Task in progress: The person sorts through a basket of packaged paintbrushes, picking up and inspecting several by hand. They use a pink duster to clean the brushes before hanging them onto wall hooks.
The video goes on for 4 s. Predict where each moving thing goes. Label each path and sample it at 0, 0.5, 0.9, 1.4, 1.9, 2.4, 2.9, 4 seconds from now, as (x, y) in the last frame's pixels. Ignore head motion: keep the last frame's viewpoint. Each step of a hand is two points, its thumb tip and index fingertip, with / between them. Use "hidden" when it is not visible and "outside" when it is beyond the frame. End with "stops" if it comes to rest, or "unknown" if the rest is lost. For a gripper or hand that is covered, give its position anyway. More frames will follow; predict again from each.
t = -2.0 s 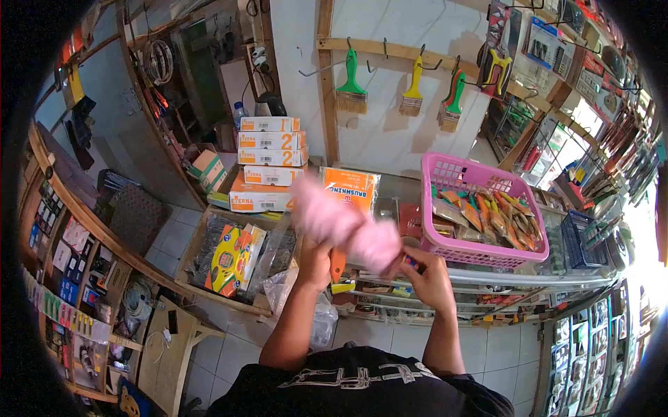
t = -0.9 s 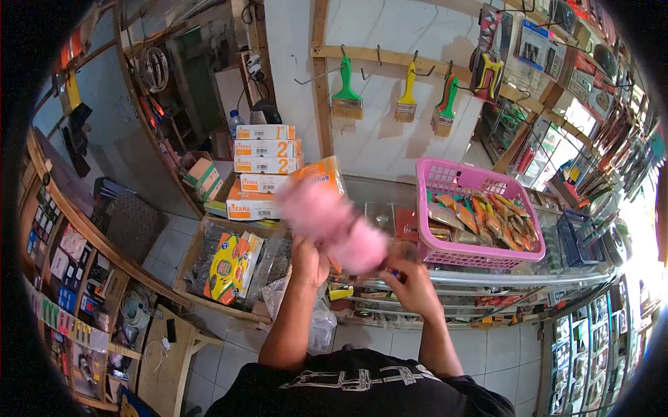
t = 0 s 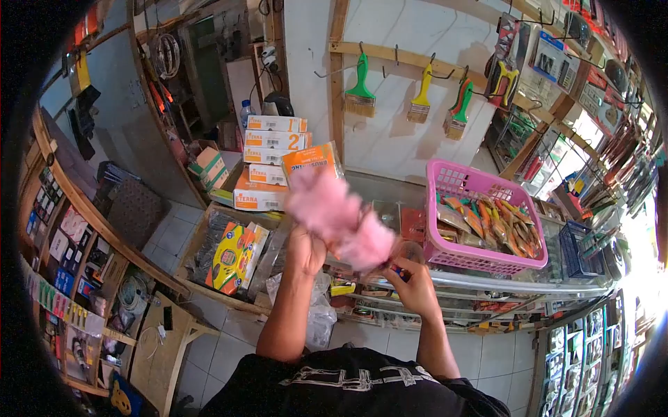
pink feather duster: (342, 221) (329, 216) (342, 235) (368, 204) (384, 189) (422, 178) (426, 176) (351, 215)
wide orange-handled paintbrush: (313, 167) (325, 173) (313, 178) (347, 220) (349, 218) (368, 251) (369, 214) (311, 156)
left hand: (296, 208)/(321, 196) (298, 213)/(319, 205) (281, 204)/(307, 191) (317, 205)/(337, 193) (355, 236)/(352, 218) (353, 240)/(375, 225) (356, 230)/(357, 209) (310, 210)/(313, 197)
right hand: (383, 279)/(386, 268) (374, 264)/(377, 250) (391, 275)/(394, 260) (391, 264)/(395, 262) (402, 239)/(402, 246) (398, 254)/(396, 244) (387, 245)/(395, 238) (400, 268)/(400, 258)

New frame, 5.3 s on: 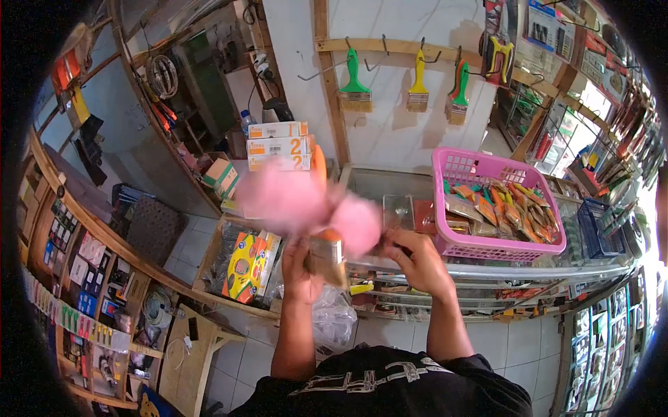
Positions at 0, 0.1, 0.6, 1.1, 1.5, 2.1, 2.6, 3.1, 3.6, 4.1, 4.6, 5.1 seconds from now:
pink feather duster: (315, 208) (324, 207) (330, 210) (348, 212) (320, 251) (335, 212) (362, 191) (376, 197) (357, 196) stops
wide orange-handled paintbrush: (326, 240) (321, 245) (311, 241) (323, 236) (319, 210) (315, 238) (321, 236) (336, 254) (303, 238) (312, 187) (305, 136) (307, 126)
left hand: (299, 240)/(308, 219) (301, 245)/(312, 225) (294, 247)/(288, 228) (322, 236)/(315, 222) (309, 228)/(312, 216) (316, 238)/(305, 222) (309, 250)/(307, 237) (320, 268)/(321, 255) (285, 255)/(288, 241) (289, 205)/(295, 189) (284, 150)/(292, 136) (287, 138)/(296, 130)
right hand: (386, 251)/(383, 233) (380, 239)/(381, 226) (382, 255)/(382, 241) (388, 270)/(391, 257) (375, 275)/(378, 266) (376, 264)/(378, 253) (380, 242)/(388, 226) (379, 238)/(389, 221) (339, 248)/(344, 231) (325, 222)/(330, 196) (323, 164)/(326, 141) (323, 147)/(329, 131)

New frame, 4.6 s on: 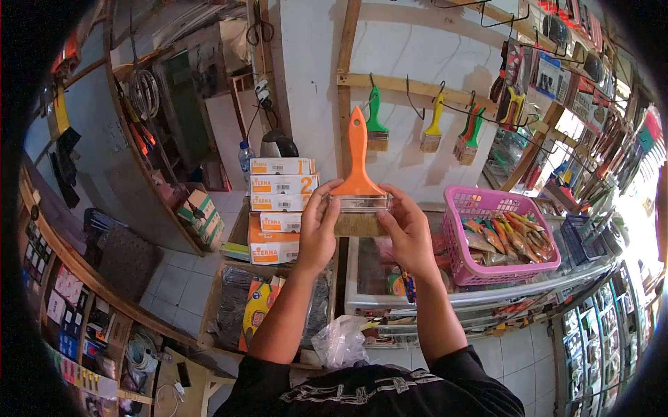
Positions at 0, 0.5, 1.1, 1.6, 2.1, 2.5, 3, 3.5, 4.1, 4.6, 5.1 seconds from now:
wide orange-handled paintbrush: (358, 182) (355, 170) (354, 172) (354, 171) (357, 170) (360, 161) (367, 141) (372, 130) stops
left hand: (337, 197)/(340, 181) (333, 183)/(339, 173) (332, 183)/(337, 172) (334, 184)/(337, 173) (340, 181)/(338, 168) (347, 179)/(344, 170) (355, 152)/(356, 149) (359, 140)/(360, 140) (359, 141)/(354, 138) (389, 201)/(388, 194) (457, 259)/(457, 253)
right hand: (380, 213)/(379, 189) (376, 194)/(377, 177) (373, 194)/(375, 170) (374, 193)/(378, 166) (379, 186)/(384, 162) (380, 178)/(384, 156) (382, 158)/(388, 145) (384, 146)/(384, 145) (387, 146)/(394, 142) (400, 212)/(405, 185) (489, 271)/(484, 250)

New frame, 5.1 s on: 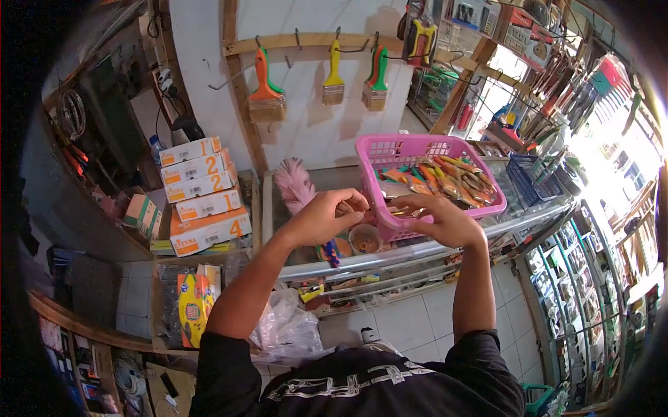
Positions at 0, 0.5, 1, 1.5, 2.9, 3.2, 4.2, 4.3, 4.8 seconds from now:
pink feather duster: (299, 194) (299, 194) (299, 194) (299, 194) (299, 194) (299, 194) (299, 194) (303, 200) (280, 253)
teal-handled paintbrush in orange packaging: hidden (406, 188) (403, 187) (402, 176) (375, 156) (319, 200) (279, 236) (271, 237) (263, 284)
left hand: (363, 217)/(363, 209) (403, 196)/(401, 176) (393, 205)/(397, 175) (401, 192)/(399, 161) (382, 178)/(374, 166) (330, 217)/(324, 206) (276, 250)/(283, 247) (268, 252)/(275, 246) (252, 270)/(261, 260)
right hand: (405, 226)/(396, 202) (449, 199)/(443, 180) (423, 202)/(403, 179) (424, 182)/(405, 168) (392, 151)/(380, 155) (360, 211)/(341, 191) (314, 252)/(317, 220) (313, 249)/(319, 220) (330, 292)/(328, 275)

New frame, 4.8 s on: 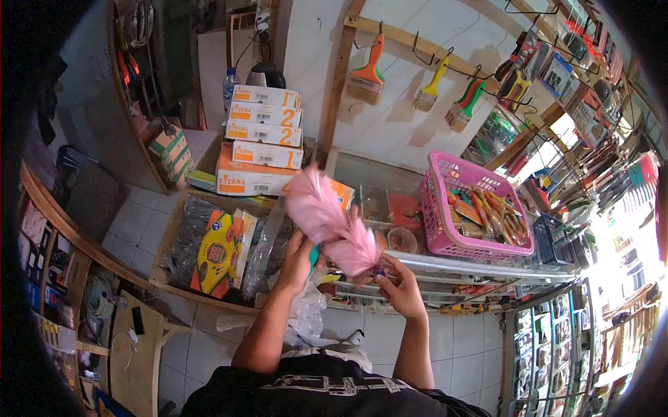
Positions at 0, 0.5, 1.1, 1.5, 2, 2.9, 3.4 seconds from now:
pink feather duster: (334, 225) (364, 205) (332, 223) (371, 204) (357, 206) (379, 199) (359, 206)
teal-handled paintbrush in orange packaging: (316, 248) (322, 209) (318, 249) (332, 222) (327, 232) (339, 228) (322, 225)
left hand: (313, 230)/(321, 224) (312, 221)/(323, 214) (312, 233)/(324, 227) (322, 238)/(334, 227) (321, 241)/(333, 227) (325, 243)/(336, 231) (310, 236)/(326, 232)

